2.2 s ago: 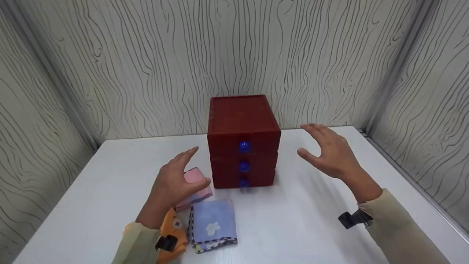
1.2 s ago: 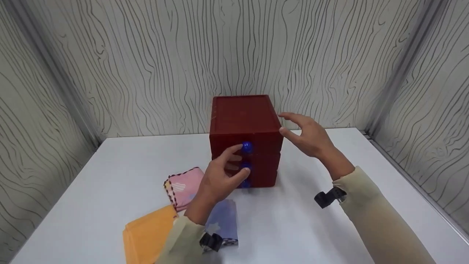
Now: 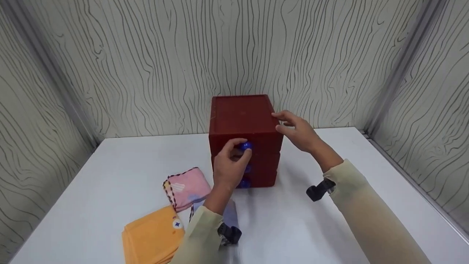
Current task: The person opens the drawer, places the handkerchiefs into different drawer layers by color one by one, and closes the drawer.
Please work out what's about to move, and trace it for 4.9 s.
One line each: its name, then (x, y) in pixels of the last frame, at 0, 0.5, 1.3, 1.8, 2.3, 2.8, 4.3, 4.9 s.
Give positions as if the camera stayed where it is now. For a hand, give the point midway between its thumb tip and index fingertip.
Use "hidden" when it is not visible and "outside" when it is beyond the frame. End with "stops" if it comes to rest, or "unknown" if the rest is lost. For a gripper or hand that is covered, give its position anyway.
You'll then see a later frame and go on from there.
red drawer with blue knob: (248, 143) (247, 145) (249, 156) (252, 163) (253, 168) (254, 171) (255, 174) (255, 174)
left hand: (255, 152) (255, 155) (258, 169) (262, 181) (263, 189) (264, 192) (266, 219) (259, 241)

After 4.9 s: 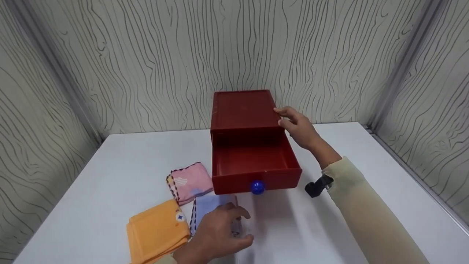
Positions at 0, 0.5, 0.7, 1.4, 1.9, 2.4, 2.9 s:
left hand: (260, 234) (254, 238) (253, 238) (248, 235) (244, 231) (235, 223) (219, 211)

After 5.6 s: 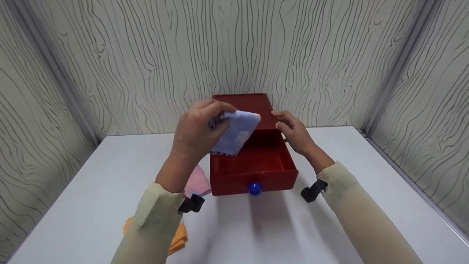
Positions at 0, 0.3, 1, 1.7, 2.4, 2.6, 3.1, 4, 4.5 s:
light blue handkerchief: (234, 132) (242, 135) (264, 149) (263, 150) (251, 157) stops
left hand: (236, 121) (249, 127) (272, 148) (273, 155) (260, 159) (256, 163) (257, 185) (262, 198) (259, 191)

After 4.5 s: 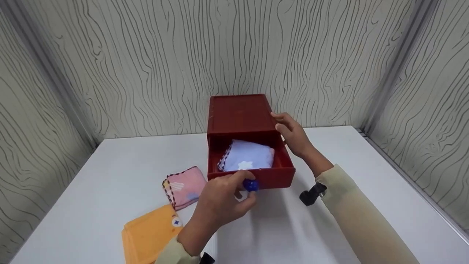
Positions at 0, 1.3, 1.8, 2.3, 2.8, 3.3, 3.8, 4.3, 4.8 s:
red drawer with blue knob: (253, 172) (245, 148) (245, 143) stops
left hand: (259, 193) (253, 160) (252, 154) (252, 151) (252, 151) (247, 162) (251, 172) stops

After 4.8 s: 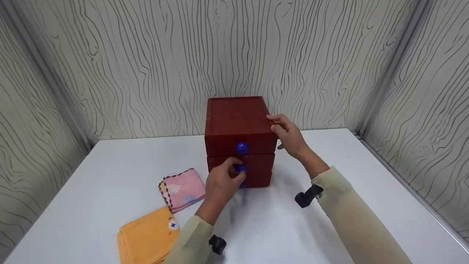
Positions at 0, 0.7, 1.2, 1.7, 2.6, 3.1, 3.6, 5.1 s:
red drawer with blue knob: (243, 165) (243, 169) (243, 172) (244, 177) (247, 189) (248, 191) stops
left hand: (249, 175) (250, 181) (251, 186) (252, 195) (257, 215) (259, 220) (257, 219) (246, 238)

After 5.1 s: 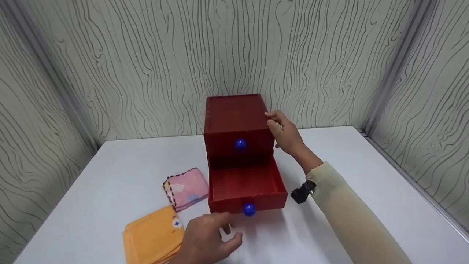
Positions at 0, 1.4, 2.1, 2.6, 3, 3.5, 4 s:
orange handkerchief: (152, 236) (149, 224) (146, 224) (166, 207) (178, 188) (200, 150) (238, 140)
left hand: (247, 237) (195, 248) (188, 234) (181, 212) (182, 186) (197, 158) (235, 147)

